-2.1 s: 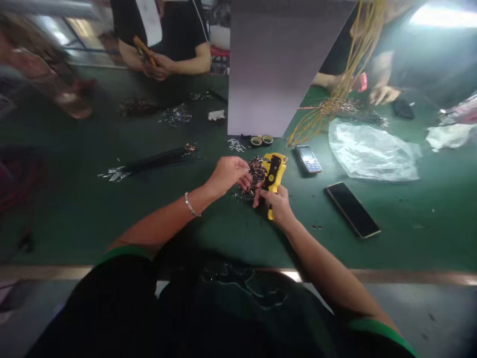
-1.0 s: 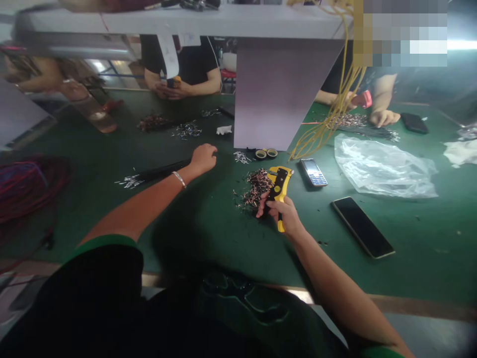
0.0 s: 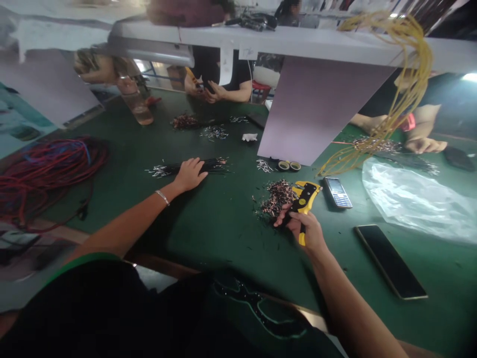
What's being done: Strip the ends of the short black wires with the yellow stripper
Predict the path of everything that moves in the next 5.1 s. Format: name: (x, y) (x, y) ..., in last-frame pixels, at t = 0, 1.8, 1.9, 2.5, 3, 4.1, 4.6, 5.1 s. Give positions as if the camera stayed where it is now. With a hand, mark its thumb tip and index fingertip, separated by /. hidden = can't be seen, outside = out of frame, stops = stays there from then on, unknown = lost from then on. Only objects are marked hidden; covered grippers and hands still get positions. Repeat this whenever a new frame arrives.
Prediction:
left hand: (205, 173)/(203, 162) (271, 267)/(288, 264) (270, 236)/(281, 231) (205, 164)/(206, 166) (209, 163)/(209, 165) (213, 164)/(215, 162) (214, 164)/(217, 162) unknown

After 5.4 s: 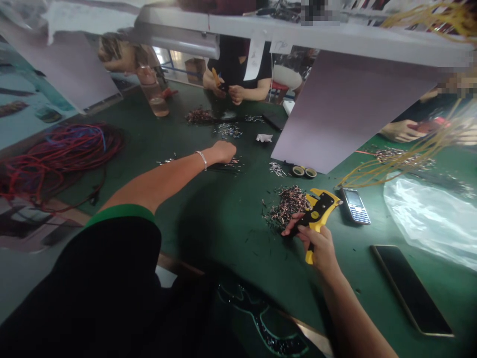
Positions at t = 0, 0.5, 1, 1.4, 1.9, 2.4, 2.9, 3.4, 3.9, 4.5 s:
bundle of short black wires: (221, 164) (221, 164) (221, 164) (221, 164) (221, 164) (221, 164) (221, 164) (209, 162) (211, 158) (197, 158)
short black wire: hidden hidden hidden (203, 144) (199, 136) (200, 133) (204, 147) hidden hidden hidden
left hand: (228, 158)/(231, 157) (227, 160)/(230, 158) (225, 151)/(228, 150) (224, 136)/(229, 135) (218, 111)/(217, 109) (223, 113)/(222, 114) (223, 140)/(225, 141) (209, 170)/(213, 161) (208, 162)/(210, 160) (240, 159)/(232, 166)

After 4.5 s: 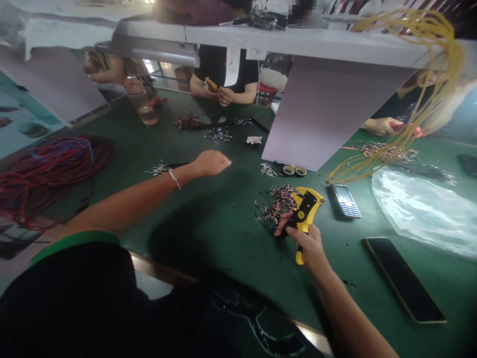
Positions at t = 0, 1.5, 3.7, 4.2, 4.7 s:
yellow wire stripper: (303, 214) (299, 215) (294, 213) (294, 208) (292, 210)
left hand: (230, 163)/(223, 171) (282, 191)/(275, 204) unknown
right hand: (286, 227)/(284, 218) (284, 227)/(282, 218) (313, 289)/(309, 302) (292, 250)/(290, 258) (275, 226)/(278, 219)

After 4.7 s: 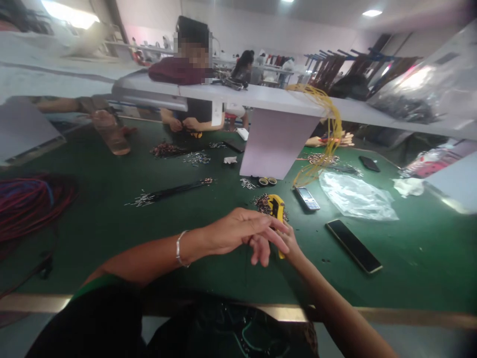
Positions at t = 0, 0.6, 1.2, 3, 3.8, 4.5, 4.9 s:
yellow wire stripper: (278, 213) (276, 217) (267, 223) hidden (266, 205) (236, 198) (238, 200)
short black wire: hidden hidden hidden hidden hidden (291, 202) (281, 213)
left hand: (273, 221)/(290, 236) (249, 186)/(259, 192) (238, 184)/(246, 188) (304, 263)/(316, 253) (260, 249)/(265, 205) (225, 220)/(248, 204) (230, 210)/(248, 207)
right hand: (269, 229)/(269, 223) (268, 229)/(269, 221) (259, 242)/(252, 231) unknown

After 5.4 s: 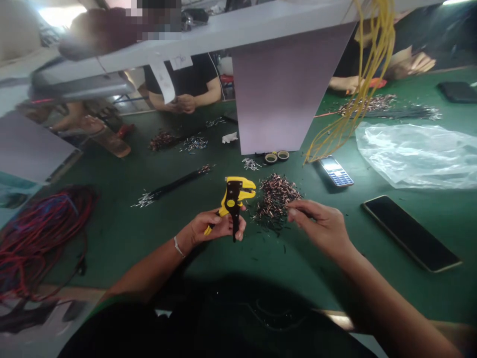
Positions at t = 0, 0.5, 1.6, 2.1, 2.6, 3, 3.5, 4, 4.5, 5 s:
yellow wire stripper: (232, 202) (234, 207) (234, 208) (233, 209) (234, 210) (232, 208) (230, 200) (235, 207) (236, 207) (238, 209)
short black wire: (285, 206) (283, 209) (281, 211) (282, 212) (283, 213) (281, 212) (282, 215) (272, 226) (269, 227) (269, 231)
left hand: (220, 221)/(244, 211) (218, 229)/(245, 218) (220, 235)/(245, 220) (222, 241)/(243, 227) (227, 241)/(241, 229) (229, 239)/(241, 230) (225, 233)/(242, 217) (230, 241)/(246, 219) (232, 243)/(248, 219) (237, 244)/(248, 220)
right hand: (291, 210)/(285, 211) (289, 213)/(284, 214) (286, 215)/(281, 218) (287, 216)/(282, 218) (287, 216)/(282, 219) (288, 215)/(282, 219) (287, 218)/(281, 222) (277, 229)/(268, 233) (272, 230)/(266, 236) (268, 234)/(267, 241)

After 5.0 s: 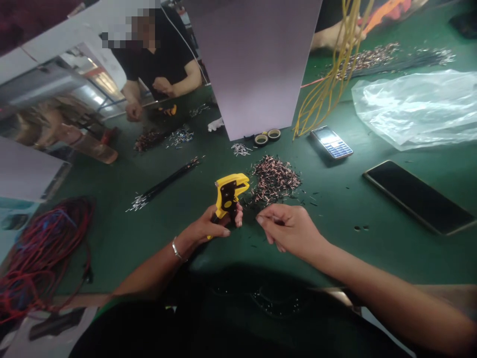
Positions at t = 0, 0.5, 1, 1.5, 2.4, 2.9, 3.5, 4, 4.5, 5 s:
yellow wire stripper: (227, 200) (228, 201) (229, 202) (231, 204) (227, 198) (225, 200) (179, 183) (215, 199) (223, 204) (224, 204)
short black wire: (261, 218) (262, 219) (270, 236) (268, 238) (266, 224) (259, 224) (262, 213) (263, 216) (261, 223) (264, 229)
left hand: (229, 236)/(240, 210) (231, 233)/(239, 212) (233, 235)/(240, 213) (237, 230)/(236, 222) (231, 231)/(237, 217) (231, 227)/(231, 220) (201, 205)/(205, 189) (223, 233)/(235, 208) (232, 236)/(241, 211) (233, 232)/(238, 217)
right hand: (260, 221)/(260, 229) (258, 221)/(261, 228) (254, 222)/(259, 229) (253, 224)/(258, 231) (255, 220)/(255, 223) (254, 226)/(256, 227) (261, 214)/(261, 218) (262, 217)/(268, 228) (257, 222)/(266, 235) (256, 224)/(265, 235)

